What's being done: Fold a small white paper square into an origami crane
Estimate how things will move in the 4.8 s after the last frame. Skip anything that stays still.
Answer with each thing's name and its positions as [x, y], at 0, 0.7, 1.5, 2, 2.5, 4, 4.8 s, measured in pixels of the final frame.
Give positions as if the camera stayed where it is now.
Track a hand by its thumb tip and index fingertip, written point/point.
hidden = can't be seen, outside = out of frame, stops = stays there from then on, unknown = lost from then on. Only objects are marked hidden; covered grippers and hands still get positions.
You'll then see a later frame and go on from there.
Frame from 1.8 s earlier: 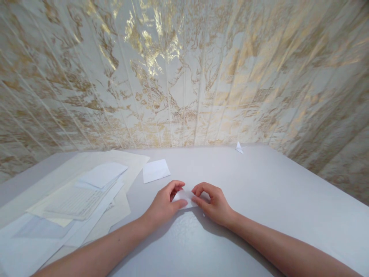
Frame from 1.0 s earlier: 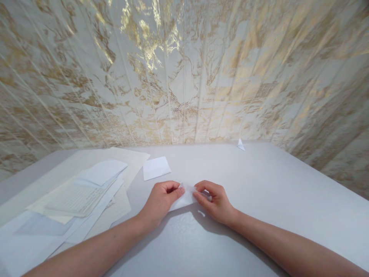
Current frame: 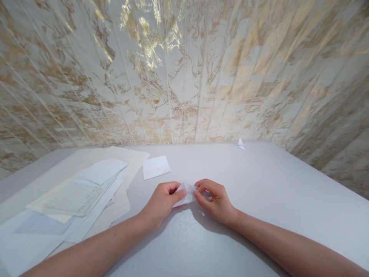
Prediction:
small creased white origami paper square: [186, 195] [189, 195] [196, 186] [194, 195] [195, 194] [181, 183] [187, 194]
left hand: [190, 191]/[188, 197] [186, 193]/[185, 202] [180, 185]/[176, 191] [186, 190]/[181, 191] [185, 185]/[186, 190] [178, 183]/[174, 185] [188, 204]/[186, 193]
right hand: [196, 193]/[199, 200] [189, 198]/[192, 188] [204, 174]/[208, 181] [199, 185]/[202, 191] [200, 182]/[204, 187] [206, 184]/[208, 186] [191, 199]/[196, 201]

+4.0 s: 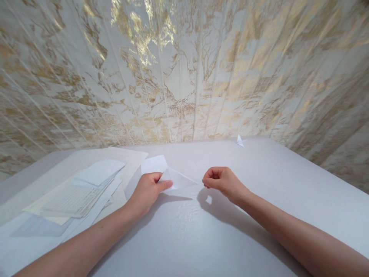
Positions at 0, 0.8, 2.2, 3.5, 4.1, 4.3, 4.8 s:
small creased white origami paper square: [179, 182] [184, 193] [185, 179] [183, 183] [187, 181] [187, 180] [184, 181]
left hand: [175, 182]/[172, 185] [186, 202]/[184, 192] [174, 181]/[174, 183] [175, 181]/[171, 167] [169, 181]/[168, 182] [169, 183]/[169, 182] [180, 186]/[169, 176]
right hand: [203, 182]/[206, 184] [188, 198]/[193, 199] [195, 190]/[195, 187] [197, 179]/[202, 175] [204, 178]/[204, 182] [203, 179]/[204, 181] [196, 183]/[203, 187]

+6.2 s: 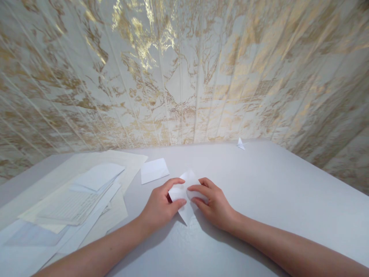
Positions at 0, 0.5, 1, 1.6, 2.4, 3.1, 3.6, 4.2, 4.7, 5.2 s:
small creased white origami paper square: [186, 195] [187, 193] [187, 194] [185, 193] [187, 191] [186, 195] [187, 181] [184, 177] [184, 188] [186, 184]
left hand: [183, 200]/[184, 184] [178, 193]/[178, 181] [180, 200]/[185, 191] [177, 193]/[180, 187] [180, 195]/[180, 186] [176, 196]/[182, 187] [184, 177]/[180, 164] [180, 182]/[182, 181] [183, 186]/[180, 187] [185, 185]/[183, 174]
right hand: [197, 198]/[187, 191] [196, 196]/[193, 185] [195, 197]/[189, 190] [197, 192]/[192, 188] [196, 194]/[192, 188] [196, 197]/[191, 188] [190, 183]/[190, 170] [190, 183]/[188, 177] [191, 185]/[188, 181] [194, 182]/[190, 176]

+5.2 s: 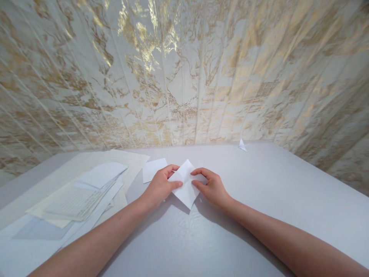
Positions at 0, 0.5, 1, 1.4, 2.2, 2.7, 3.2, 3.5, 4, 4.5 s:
small creased white origami paper square: [186, 183] [186, 183] [187, 184] [186, 182] [184, 174] [184, 178] [185, 185] [185, 185] [186, 185] [186, 190]
left hand: [185, 184]/[184, 173] [184, 185]/[181, 175] [188, 183]/[187, 181] [183, 179]/[182, 174] [175, 176]/[174, 170] [177, 181]/[180, 176] [178, 183]/[186, 177] [179, 183]/[188, 176] [179, 183]/[188, 172] [182, 191]/[188, 176]

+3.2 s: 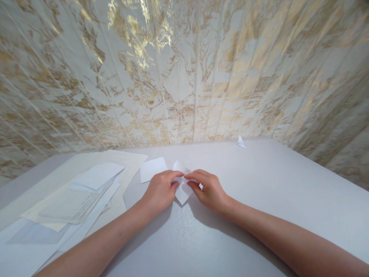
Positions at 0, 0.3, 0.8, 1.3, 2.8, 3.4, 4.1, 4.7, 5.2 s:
small creased white origami paper square: [183, 184] [183, 185] [184, 185] [184, 189] [183, 193] [181, 189] [187, 193] [191, 178] [194, 177]
left hand: [176, 182]/[184, 176] [177, 182]/[186, 175] [177, 183]/[185, 171] [180, 190]/[186, 174] [181, 187]/[185, 189] [180, 180]/[181, 183] [181, 185]/[186, 169] [180, 174]/[176, 158] [188, 185]/[187, 180]
right hand: [192, 182]/[184, 180] [191, 181]/[184, 179] [189, 182]/[184, 175] [188, 184]/[185, 177] [186, 191]/[186, 190] [185, 188]/[185, 177] [184, 188]/[185, 190] [189, 178]/[192, 179] [194, 173]/[196, 176]

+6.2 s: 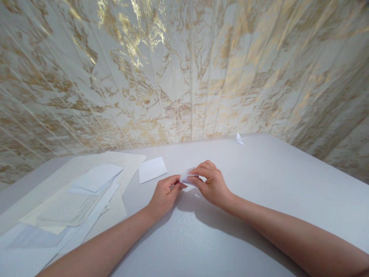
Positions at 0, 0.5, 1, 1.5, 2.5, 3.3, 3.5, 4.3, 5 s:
small creased white origami paper square: [187, 178] [186, 177] [186, 181] [186, 177] [181, 177] [188, 190] [188, 187] [186, 182] [188, 191]
left hand: [183, 183]/[189, 182] [185, 181]/[188, 185] [186, 178]/[185, 177] [179, 173]/[182, 166] [178, 174]/[179, 175] [187, 181]/[183, 190] [186, 180]/[182, 187] [184, 178]/[179, 183] [187, 186]/[184, 190]
right hand: [188, 177]/[188, 180] [191, 172]/[193, 176] [190, 175]/[191, 179] [189, 176]/[195, 178] [191, 169]/[190, 176] [187, 177]/[190, 182] [188, 175]/[192, 181] [188, 174]/[194, 179] [187, 181]/[189, 182]

